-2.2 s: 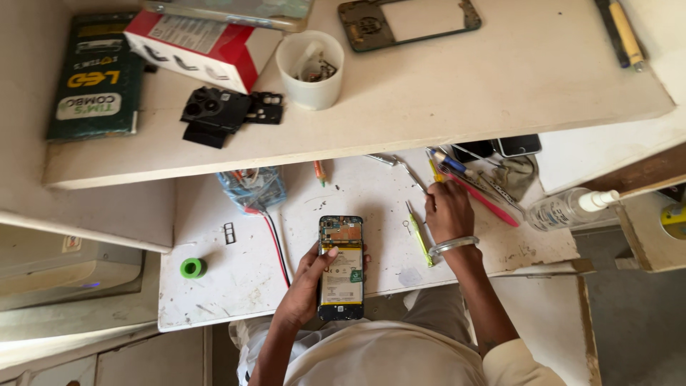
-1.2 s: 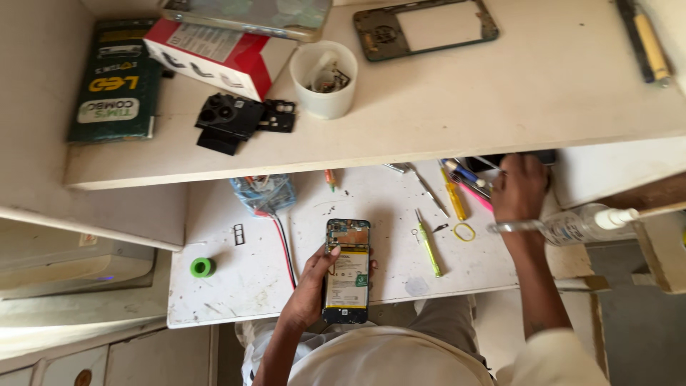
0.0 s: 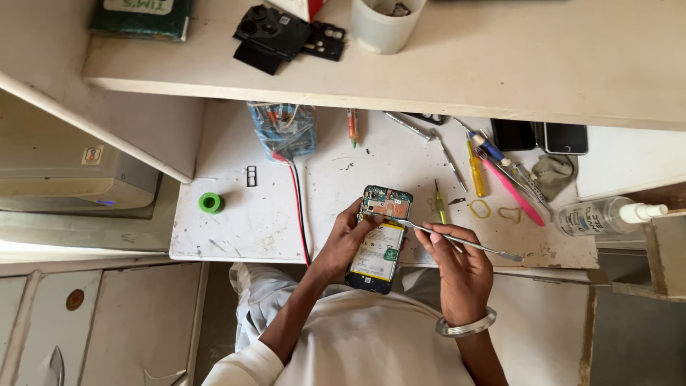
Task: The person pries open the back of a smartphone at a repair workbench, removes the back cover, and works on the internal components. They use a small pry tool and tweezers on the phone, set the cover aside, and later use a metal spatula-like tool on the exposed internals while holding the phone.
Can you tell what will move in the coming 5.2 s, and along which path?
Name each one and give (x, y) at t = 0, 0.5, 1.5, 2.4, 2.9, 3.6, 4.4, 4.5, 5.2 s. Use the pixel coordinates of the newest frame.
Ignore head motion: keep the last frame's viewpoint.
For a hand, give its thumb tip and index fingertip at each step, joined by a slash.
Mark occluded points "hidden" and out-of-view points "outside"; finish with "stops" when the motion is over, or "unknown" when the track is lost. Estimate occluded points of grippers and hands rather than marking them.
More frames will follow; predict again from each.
metal spatula pry tool: (454, 239) (432, 231) (440, 208) (431, 204) (449, 207) (440, 211) (457, 212) (457, 216) (455, 220)
right hand: (437, 238)/(437, 229) (414, 230)/(414, 220) (424, 211)/(420, 207) (425, 210)/(420, 205) (434, 211)/(430, 205) (428, 215)/(424, 208) (446, 214)/(444, 206) (444, 218)/(442, 210) (437, 220)/(433, 214)

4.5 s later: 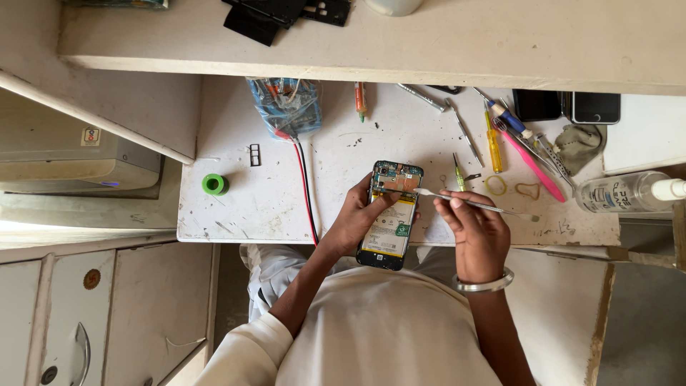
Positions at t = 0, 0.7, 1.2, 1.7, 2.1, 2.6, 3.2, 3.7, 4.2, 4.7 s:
opened smartphone with exposed internals: (389, 216) (389, 217) (387, 219) (389, 221) (388, 217) (387, 217) (387, 220) (393, 227) (427, 200) (420, 208)
yellow-edged phone battery: (389, 226) (389, 227) (387, 229) (387, 232) (388, 226) (387, 225) (387, 229) (393, 235) (424, 207) (417, 215)
metal spatula pry tool: (474, 204) (473, 209) (468, 190) (473, 193) (480, 216) (408, 232) (412, 235) (427, 238) (455, 218) (449, 225)
left hand: (395, 193)/(400, 181) (396, 198)/(399, 183) (397, 200)/(399, 185) (392, 197)/(401, 185) (384, 186)/(394, 181) (382, 185)/(390, 176) (384, 195)/(388, 180) (384, 201)/(388, 182) outside outside
right hand: (459, 203)/(457, 195) (452, 206)/(448, 200) (455, 196)/(449, 190) (455, 190)/(450, 185) (471, 222)/(463, 214) (393, 255)/(406, 228) (403, 249)/(417, 225) (413, 249)/(415, 241) (441, 224)/(447, 217) (434, 226)/(437, 220)

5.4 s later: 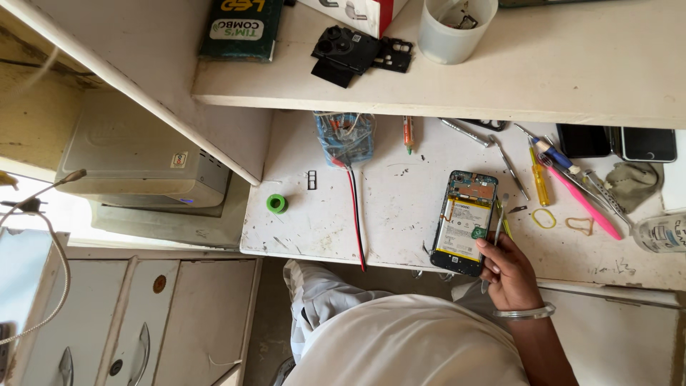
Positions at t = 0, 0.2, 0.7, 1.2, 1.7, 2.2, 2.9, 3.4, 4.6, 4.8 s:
black smartphone on charging cable: hidden hidden (242, 231) (258, 234) (264, 232) (264, 235) (262, 231) (264, 232) (256, 231) (256, 231)
left hand: (87, 236)/(65, 237) (107, 233)/(86, 239) (239, 208)/(205, 236) (255, 207)/(208, 234) (241, 250)/(240, 205) (242, 250)/(273, 209) (248, 253)/(273, 205) (251, 251)/(267, 215) (310, 281)/(314, 278) (384, 278)/(383, 276)

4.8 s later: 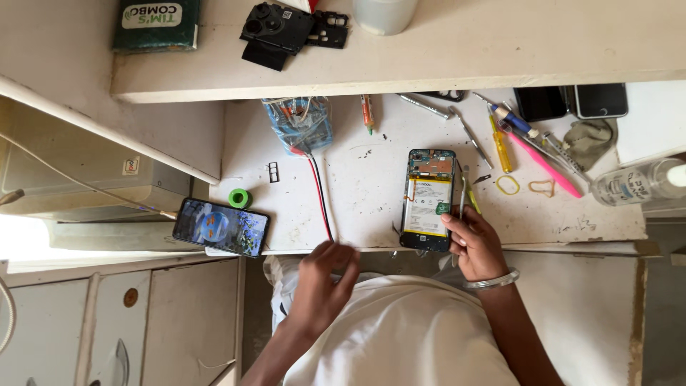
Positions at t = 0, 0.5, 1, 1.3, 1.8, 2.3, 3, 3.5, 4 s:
opened smartphone with exposed internals: (428, 200) (435, 202) (422, 201) (421, 201) (421, 204) (422, 205) (420, 198) (419, 192) (416, 188)
yellow-edged phone battery: (428, 207) (436, 208) (422, 207) (421, 209) (421, 212) (423, 215) (420, 206) (419, 201) (417, 198)
metal spatula pry tool: (461, 211) (468, 221) (456, 214) (493, 220) (497, 234) (511, 208) (500, 236) (476, 241) (489, 235)
left hand: (353, 260)/(353, 257) (412, 203)/(410, 187) (402, 187)/(417, 175) (405, 189)/(413, 172) (406, 194)/(414, 176) (409, 199)/(416, 178) (403, 191)/(412, 171) (403, 188)/(411, 167) (401, 181)/(410, 163)
right hand: (446, 216)/(452, 216) (451, 214)/(452, 210) (439, 217)/(444, 222) (501, 211)/(493, 213) (500, 223)/(492, 227) (524, 190)/(489, 194) (504, 220)/(484, 223) (456, 222)/(457, 220) (482, 218)/(466, 217)

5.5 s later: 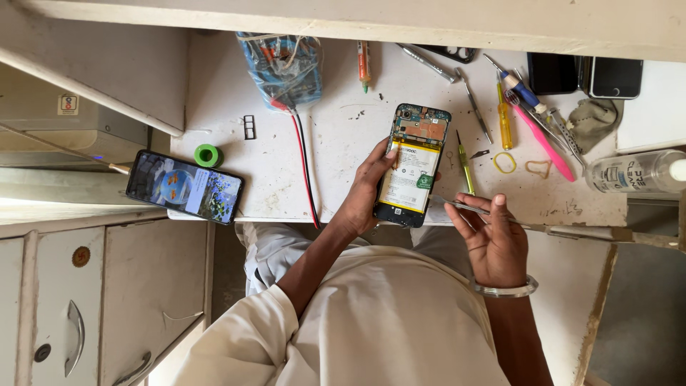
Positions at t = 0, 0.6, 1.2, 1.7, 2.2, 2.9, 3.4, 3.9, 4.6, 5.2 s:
opened smartphone with exposed internals: (413, 166) (420, 167) (413, 168) (416, 173) (403, 170) (398, 169) (402, 171) (409, 177) (422, 151) (413, 172)
yellow-edged phone battery: (411, 177) (416, 179) (410, 177) (413, 178) (403, 177) (483, 170) (506, 179) stops
metal spatula pry tool: (488, 213) (494, 212) (506, 209) (442, 197) (444, 190) (539, 175) (557, 188) (550, 211) (584, 175) (573, 205)
left hand: (395, 152)/(413, 134) (406, 155)/(417, 136) (397, 153)/(409, 143) (403, 163)/(408, 142) (382, 152)/(403, 143) (365, 143)/(424, 160) (385, 154)/(430, 159) (394, 166)/(437, 161) (409, 129)/(444, 138) (397, 143)/(450, 150)
right hand: (506, 199)/(474, 200) (490, 195)/(462, 199) (534, 189)/(498, 199) (413, 191)/(445, 191) (429, 184)/(438, 190) (517, 184)/(518, 186) (543, 190)/(543, 190) (531, 183)/(534, 189) (564, 170)/(554, 172) (558, 186)/(549, 184)

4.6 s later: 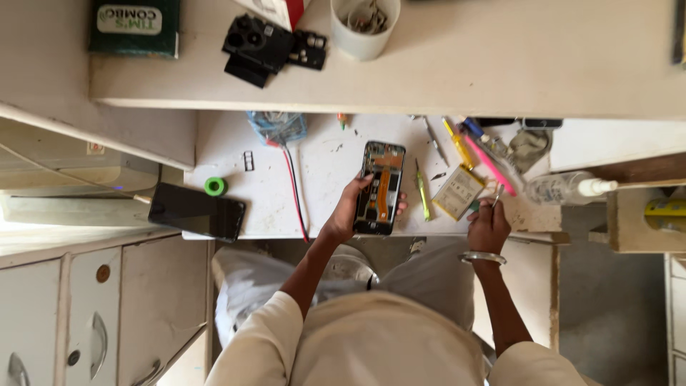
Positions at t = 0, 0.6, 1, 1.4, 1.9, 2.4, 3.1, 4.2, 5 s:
opened smartphone with exposed internals: (379, 188) (371, 204) (367, 224) (370, 213) (370, 207) (366, 211) (366, 211) (365, 205) (366, 214)
metal spatula pry tool: (496, 200) (485, 223) (481, 237) (483, 224) (485, 219) (488, 226) (458, 210) (397, 201) (396, 202)
left hand: (368, 173)/(396, 177) (358, 186)/(397, 187) (353, 206)/(391, 205) (357, 201)/(391, 198) (359, 201)/(388, 195) (356, 209)/(382, 199) (355, 208)/(381, 198) (344, 193)/(372, 196) (344, 198)/(374, 199)
right hand: (483, 197)/(477, 198) (475, 210)/(469, 208) (470, 228)/(463, 227) (475, 219)/(466, 217) (476, 218)/(466, 221) (478, 224)/(471, 221) (444, 220)/(462, 192) (375, 221)/(381, 204) (366, 233)/(366, 231)

